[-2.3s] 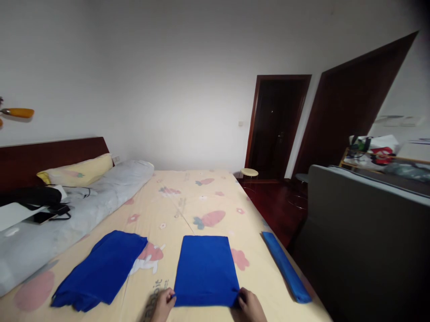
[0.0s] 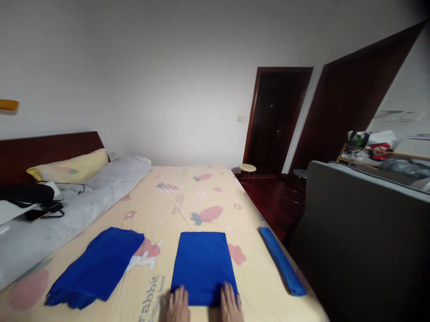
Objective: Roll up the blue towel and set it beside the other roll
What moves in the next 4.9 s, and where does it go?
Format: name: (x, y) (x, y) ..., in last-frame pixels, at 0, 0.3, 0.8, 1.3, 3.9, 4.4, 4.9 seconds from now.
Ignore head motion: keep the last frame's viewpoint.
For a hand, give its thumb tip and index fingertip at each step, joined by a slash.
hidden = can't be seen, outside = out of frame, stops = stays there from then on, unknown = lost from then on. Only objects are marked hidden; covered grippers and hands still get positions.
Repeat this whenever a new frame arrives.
blue towel: (204, 268) (204, 271) (204, 271) (203, 276) (203, 280) stops
left hand: (185, 309)/(190, 291) (185, 319)/(190, 295) (171, 310)/(183, 294) (164, 311)/(173, 303) (166, 301)/(171, 287) (183, 320)/(192, 299) (186, 317)/(195, 295)
right hand: (222, 306)/(213, 290) (219, 319)/(217, 299) (235, 308)/(225, 296) (235, 305)/(230, 301) (239, 298)/(232, 284) unknown

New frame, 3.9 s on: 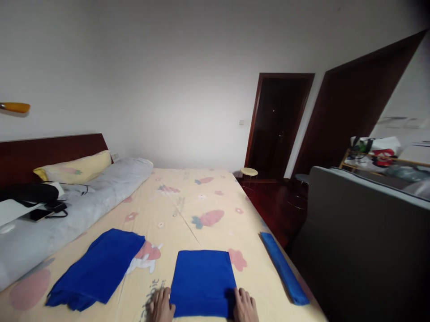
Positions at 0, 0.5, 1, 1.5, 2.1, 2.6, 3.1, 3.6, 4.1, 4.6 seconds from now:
left hand: (166, 305)/(171, 291) outside/(192, 303) outside/(195, 300) (167, 321)/(181, 298) (166, 302)/(172, 296) (193, 314)/(199, 293) (169, 318)/(183, 288) (163, 319)/(178, 305) (166, 301)/(170, 286) outside/(192, 298)

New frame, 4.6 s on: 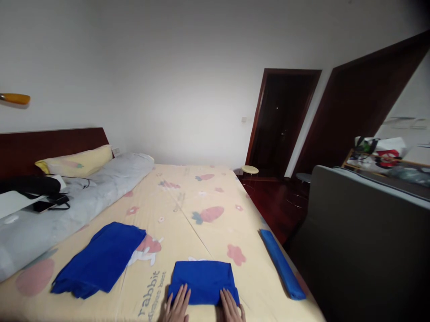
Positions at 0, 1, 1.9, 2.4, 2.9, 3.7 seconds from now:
left hand: (182, 315)/(192, 290) (168, 303)/(184, 282) (195, 300)/(202, 282) (187, 297)/(193, 274) (191, 295)/(200, 275) (185, 296)/(187, 271)
right hand: (225, 310)/(221, 291) (237, 301)/(226, 285) (209, 300)/(204, 284) (212, 298)/(210, 274) (208, 298)/(202, 279) (222, 294)/(219, 270)

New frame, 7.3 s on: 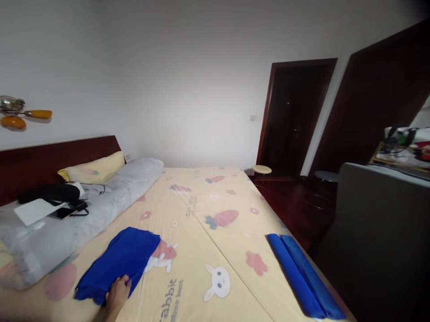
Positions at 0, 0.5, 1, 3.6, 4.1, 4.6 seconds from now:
blue towel: (122, 264) (126, 262) (211, 283) (222, 291) (221, 281) (220, 277)
left hand: (125, 279)/(128, 280) (160, 248)/(162, 248) (206, 297)/(209, 290) (159, 283)/(163, 281) (176, 265)/(180, 262) (161, 246)/(163, 245)

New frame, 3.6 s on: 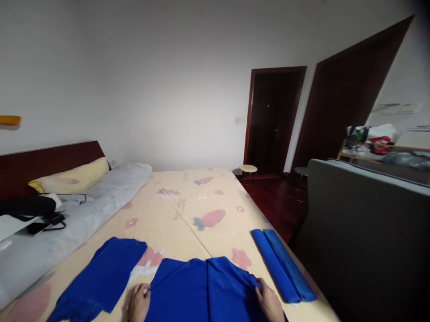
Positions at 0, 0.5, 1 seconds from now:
blue towel: (207, 291) (207, 283) (206, 280)
left hand: (144, 292)/(149, 289) (164, 271)/(167, 267) (147, 253)/(150, 252)
right hand: (258, 284)/(255, 282) (251, 260)/(250, 265) (261, 243)/(259, 244)

